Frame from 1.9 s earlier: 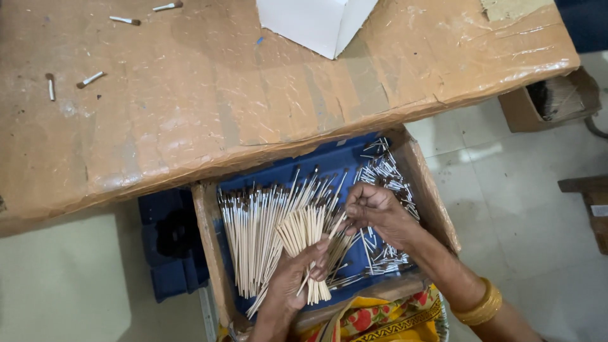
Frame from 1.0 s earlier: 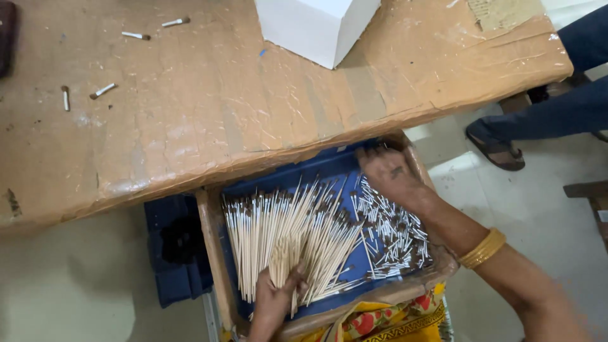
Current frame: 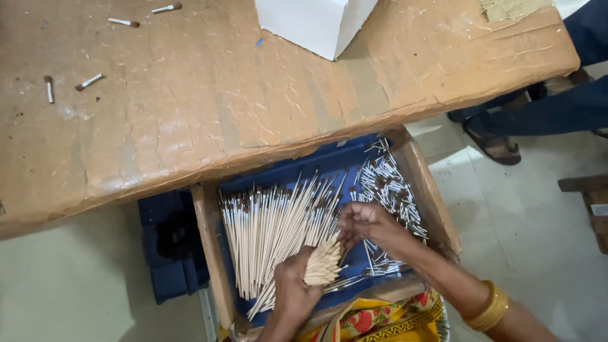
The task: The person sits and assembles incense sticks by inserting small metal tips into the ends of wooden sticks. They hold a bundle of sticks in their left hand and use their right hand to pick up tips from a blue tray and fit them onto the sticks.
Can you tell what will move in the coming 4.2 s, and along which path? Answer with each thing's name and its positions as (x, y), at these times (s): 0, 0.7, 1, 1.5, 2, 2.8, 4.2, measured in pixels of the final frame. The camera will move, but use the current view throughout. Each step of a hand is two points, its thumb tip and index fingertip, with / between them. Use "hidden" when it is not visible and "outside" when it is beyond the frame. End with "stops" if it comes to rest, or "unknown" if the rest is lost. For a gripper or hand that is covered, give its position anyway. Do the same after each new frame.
bundle of wooden sticks: (318, 266) (289, 253) (302, 254) (323, 265) (291, 264) (318, 262) (307, 252)
single wooden stick: hidden hidden (320, 254) (332, 240) hidden hidden hidden
left hand: (321, 270)/(322, 250) (308, 261)/(298, 244) (321, 249)/(324, 239) (323, 264)/(324, 247) (309, 257)/(301, 249) (326, 261)/(323, 253) (334, 250)/(330, 243)
right hand: (343, 222)/(341, 226) (363, 169)/(365, 161) (354, 200)/(353, 203) (340, 222)/(340, 223) (342, 180)/(346, 173) (340, 217)/(342, 221) (349, 215)/(351, 214)

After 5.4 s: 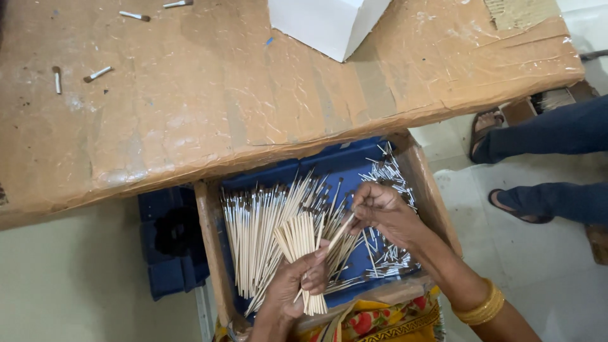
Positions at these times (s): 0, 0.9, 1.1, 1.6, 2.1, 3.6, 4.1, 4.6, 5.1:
bundle of wooden sticks: (304, 259) (298, 254) (307, 255) (302, 264) (301, 251) (305, 248) (296, 258) (302, 254) (325, 265)
single wooden stick: hidden hidden hidden hidden hidden hidden hidden (323, 255) (335, 240)
left hand: (323, 254)/(330, 246) (321, 249)/(321, 238) (326, 248)/(331, 238) (312, 268)/(310, 258) (323, 246)/(322, 242) (325, 244)/(327, 235) (309, 268)/(310, 258) (323, 250)/(326, 243) (322, 266)/(320, 248)
right hand: (357, 209)/(358, 208) (354, 186)/(352, 185) (357, 199)/(357, 202) (375, 165)/(373, 150) (357, 189)/(355, 189) (352, 197)/(351, 201) (357, 192)/(360, 178) (353, 203)/(349, 206) (340, 221)/(342, 228)

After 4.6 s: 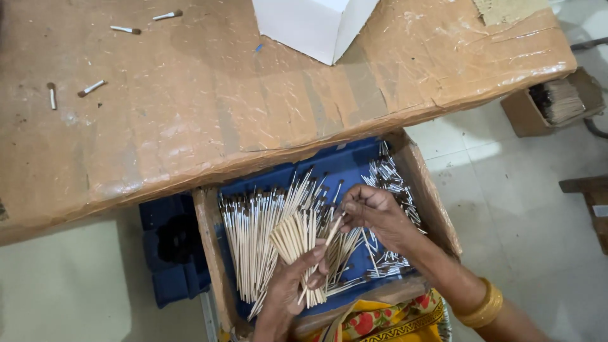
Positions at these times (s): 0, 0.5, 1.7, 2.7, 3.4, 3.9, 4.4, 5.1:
bundle of wooden sticks: (300, 256) (324, 267) (326, 265) (304, 254) (293, 261) (300, 253) (321, 260) (288, 259)
single wooden stick: (320, 257) (333, 241) hidden hidden hidden hidden hidden hidden
single wooden stick: hidden hidden hidden hidden hidden (318, 251) (330, 234) hidden
left hand: (320, 253)/(324, 245) (321, 268)/(318, 250) (327, 260)/(325, 250) (319, 244)/(326, 233) (306, 266)/(309, 259) (317, 245)/(323, 234) (319, 262)/(320, 248) (310, 250)/(298, 241)
right hand: (349, 204)/(346, 208) (338, 223)/(340, 230) (338, 214)/(341, 219) (355, 192)/(348, 192) (375, 172)/(374, 164) (350, 197)/(348, 200) (339, 207)/(341, 213) (356, 170)/(360, 167)

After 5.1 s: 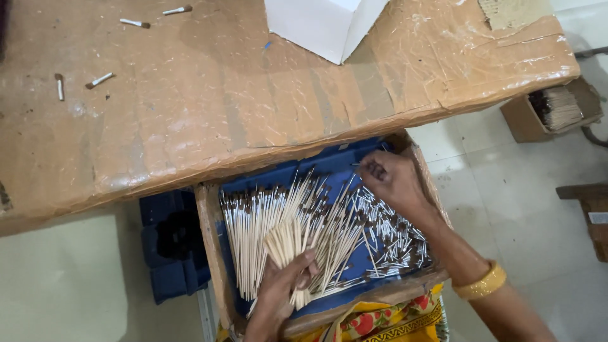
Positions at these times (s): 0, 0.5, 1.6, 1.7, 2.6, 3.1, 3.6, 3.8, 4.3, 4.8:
bundle of wooden sticks: (291, 259) (307, 246) (310, 258) (309, 258) (301, 255) (321, 265) (296, 258) (305, 254) (308, 253) (313, 262)
single wooden stick: hidden hidden hidden hidden hidden hidden hidden (314, 247) (332, 248) hidden
left hand: (313, 251)/(301, 242) (331, 251)/(330, 241) (326, 248)/(333, 240) (329, 247)/(332, 240) (322, 248)/(327, 235) (318, 263)/(320, 253) (313, 255)/(315, 248) (323, 247)/(318, 236) (329, 249)/(332, 239) (312, 266)/(315, 255)
right hand: (360, 172)/(364, 169) (349, 207)/(351, 209) (360, 199)/(358, 202) (355, 210)/(356, 211) (350, 197)/(346, 198) (342, 216)/(342, 222) (368, 162)/(369, 157) (356, 192)/(354, 193) (360, 202)/(358, 206) (350, 193)/(351, 196)

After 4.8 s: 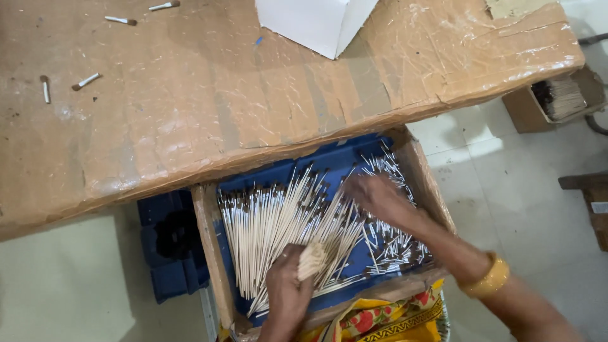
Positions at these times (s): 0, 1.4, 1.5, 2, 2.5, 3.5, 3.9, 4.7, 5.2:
bundle of wooden sticks: (311, 261) (292, 262) (289, 260) (311, 250) (301, 259) (321, 256) (318, 256) (308, 254) (292, 258)
left hand: (310, 265)/(313, 254) (304, 272)/(306, 260) (302, 268)/(306, 256) (329, 243)/(331, 237) (312, 263)/(317, 253) (323, 258)/(324, 241) (323, 262)/(326, 254) (326, 243)/(332, 234) (306, 264)/(306, 254)
right hand: (346, 191)/(347, 193) (371, 174)/(366, 170) (371, 170)/(362, 166) (358, 198)/(357, 200) (351, 176)/(352, 172) (340, 212)/(339, 216) (367, 168)/(366, 165) (352, 201)/(354, 204) (358, 170)/(357, 169)

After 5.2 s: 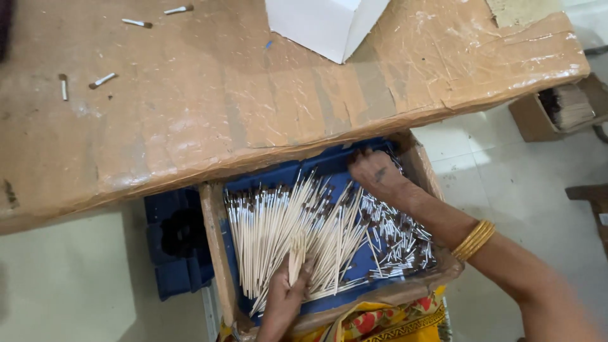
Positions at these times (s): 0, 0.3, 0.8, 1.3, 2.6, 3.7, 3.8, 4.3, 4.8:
bundle of wooden sticks: (296, 259) (295, 254) (313, 250) (298, 250) (304, 254) (291, 263) (290, 258) (307, 250) (312, 250)
single wooden stick: hidden (317, 244) (337, 234) hidden hidden hidden hidden hidden hidden
single wooden stick: hidden hidden hidden hidden hidden hidden hidden (326, 250) (338, 247)
left hand: (310, 266)/(311, 256) (316, 248)/(313, 246) (331, 253)/(331, 244) (317, 247)/(304, 231) (323, 248)/(311, 244) (300, 267)/(302, 253) (306, 262)/(311, 255) (330, 246)/(330, 233) (335, 245)/(334, 239)
right hand: (365, 174)/(364, 173) (348, 183)/(352, 179) (347, 209)/(348, 211) (360, 166)/(357, 156) (362, 174)/(361, 171) (381, 160)/(380, 157) (373, 166)/(373, 165) (367, 183)/(364, 177) (364, 204)/(365, 202)

